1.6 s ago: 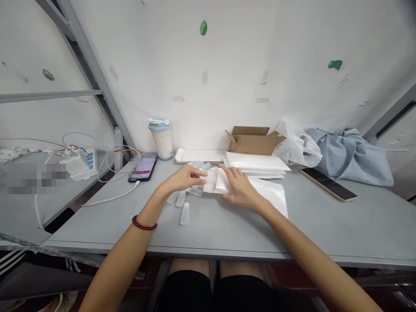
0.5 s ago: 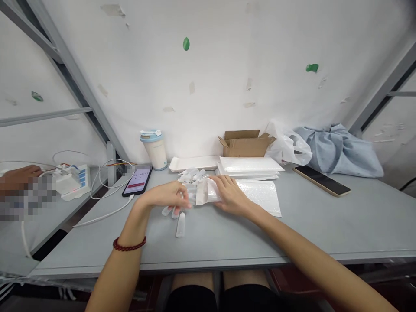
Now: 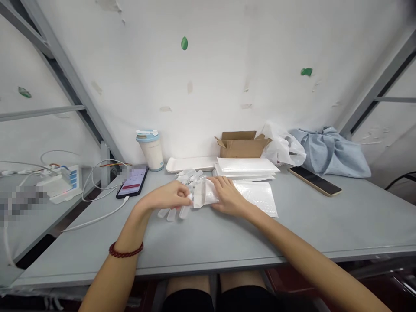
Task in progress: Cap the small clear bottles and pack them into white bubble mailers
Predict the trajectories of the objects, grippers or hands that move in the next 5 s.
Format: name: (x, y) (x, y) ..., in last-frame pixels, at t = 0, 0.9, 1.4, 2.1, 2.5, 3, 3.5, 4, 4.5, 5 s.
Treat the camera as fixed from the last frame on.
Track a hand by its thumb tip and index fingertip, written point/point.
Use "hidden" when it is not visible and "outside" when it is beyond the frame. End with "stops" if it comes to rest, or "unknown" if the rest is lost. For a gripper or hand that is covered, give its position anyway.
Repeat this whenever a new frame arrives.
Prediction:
white bubble mailer: (238, 196) (240, 198) (240, 197) (239, 198) (239, 197) (240, 197) (240, 196) (241, 196) (243, 198) (248, 200)
small clear bottle: (172, 214) (172, 214) (172, 206) (179, 174) (178, 185) (179, 171) (192, 188) (200, 190) hidden hidden
left hand: (192, 204)/(185, 206) (181, 196)/(174, 199) (180, 201)/(169, 206) (187, 173)/(180, 182) (184, 177)/(179, 188) (188, 171)/(188, 171) (200, 187)/(198, 186) (203, 192)/(203, 189) (207, 195)/(209, 200) (211, 207)/(214, 206)

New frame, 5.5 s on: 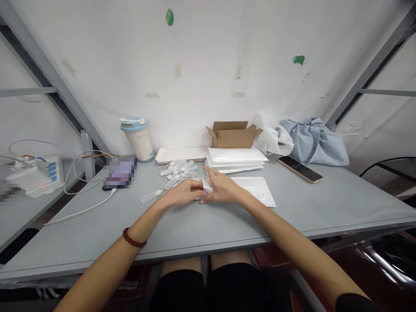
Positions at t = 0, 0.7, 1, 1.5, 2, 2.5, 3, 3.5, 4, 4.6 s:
white bubble mailer: (239, 190) (241, 190) (241, 191) (238, 189) (221, 181) (228, 185) (240, 177) (246, 188) (249, 180) (249, 180)
left hand: (205, 193)/(203, 199) (214, 198)/(209, 201) (216, 198)/(210, 201) (199, 184)/(197, 181) (192, 172)/(185, 181) (194, 171)/(196, 177) (209, 181)/(204, 188) (219, 191)/(215, 197) (222, 188)/(222, 190) (174, 158)/(176, 159)
right hand: (202, 204)/(201, 168) (205, 195)/(201, 166) (201, 200)/(199, 166) (201, 203)/(200, 161) (207, 182)/(200, 169) (206, 185)/(204, 182) (211, 175)/(212, 180) (214, 182)/(212, 182) (218, 182)/(217, 182) (215, 182)/(216, 182)

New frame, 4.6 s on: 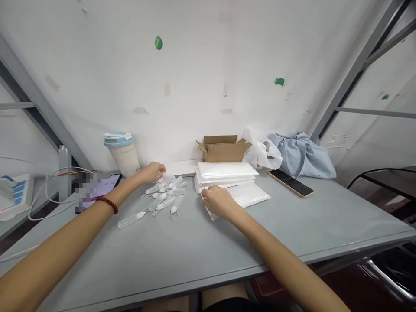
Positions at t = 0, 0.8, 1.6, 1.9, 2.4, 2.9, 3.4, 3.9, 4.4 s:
white bubble mailer: (177, 168) (175, 164) (220, 195) (215, 196) (212, 204) (213, 205) (224, 203) (228, 201) (224, 202)
small clear bottle: (177, 204) (177, 204) (177, 204) (177, 204) hidden hidden hidden (175, 208) (171, 197)
left hand: (161, 174)/(165, 174) (153, 163)/(153, 165) (193, 199)/(197, 199) (178, 189)/(182, 188) (182, 196)/(181, 200) (187, 196)/(182, 204) (183, 201)/(173, 209) (181, 207)/(174, 213) (172, 201)/(174, 199)
right hand: (204, 200)/(206, 199) (203, 202)/(206, 200) (205, 191)/(203, 193) (197, 201)/(194, 199) (192, 216)/(190, 198) (191, 219)/(192, 200) (198, 206)/(197, 198) (204, 206)/(200, 191) (200, 209)/(194, 193)

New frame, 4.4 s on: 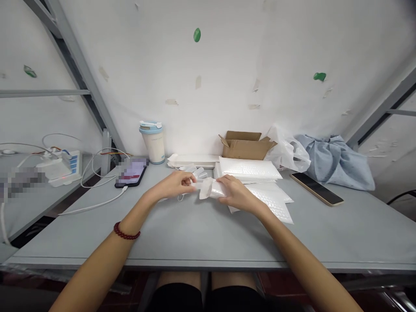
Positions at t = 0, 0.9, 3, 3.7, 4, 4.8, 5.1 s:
small clear bottle: (194, 185) (184, 175) (205, 187) (205, 188) hidden hidden hidden
left hand: (196, 188)/(196, 186) (192, 176)/(190, 178) (209, 191)/(209, 197) (206, 193)/(207, 198) (208, 195)/(211, 199) (210, 189)/(213, 196) (211, 196)/(212, 195)

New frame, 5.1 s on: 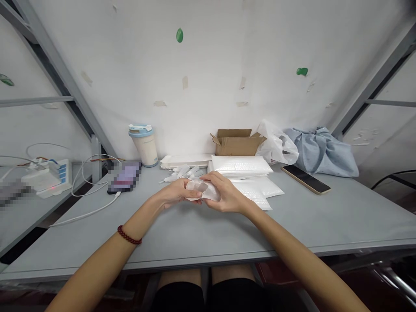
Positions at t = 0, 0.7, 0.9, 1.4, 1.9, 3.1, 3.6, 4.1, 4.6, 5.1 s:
white bubble mailer: (233, 192) (233, 191) (234, 194) (233, 194) (232, 194) (227, 187) (227, 187) (225, 190) (224, 196) (225, 196)
left hand: (203, 195)/(204, 194) (206, 199)/(204, 199) (205, 206)/(202, 201) (203, 205)/(204, 200) (202, 200)/(203, 199) (199, 187)/(197, 188) (202, 190)/(198, 188) (198, 194)/(197, 193) (196, 215)/(206, 202) (201, 201)/(202, 201)
right hand: (207, 200)/(200, 181) (206, 203)/(198, 180) (206, 205)/(197, 184) (205, 210)/(193, 190) (205, 209)/(193, 187) (207, 198)/(203, 170) (213, 193)/(204, 176) (211, 198)/(202, 179) (210, 207)/(197, 187) (212, 205)/(198, 189)

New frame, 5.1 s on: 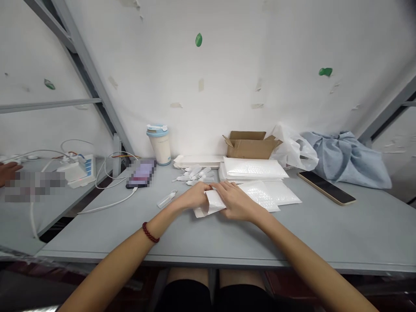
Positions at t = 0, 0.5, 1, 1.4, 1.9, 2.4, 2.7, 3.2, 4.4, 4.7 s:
white bubble mailer: (237, 199) (239, 197) (236, 194) (241, 198) (250, 202) (256, 187) (273, 190) (265, 195) (271, 195) (271, 195)
left hand: (212, 202)/(214, 203) (212, 201)/(210, 202) (206, 185)/(200, 188) (205, 181)/(196, 187) (210, 184)/(217, 187) (218, 185)/(222, 186) (229, 190)/(220, 200) (239, 206)/(228, 217) (181, 172)/(187, 167) (180, 176)/(189, 168)
right hand: (223, 208)/(210, 190) (223, 208)/(209, 188) (220, 193)/(210, 180) (218, 194)/(207, 183) (224, 193)/(220, 197) (229, 179)/(229, 180) (234, 174)/(235, 179) (238, 180)/(235, 185) (234, 177)/(234, 181) (229, 180)/(230, 184)

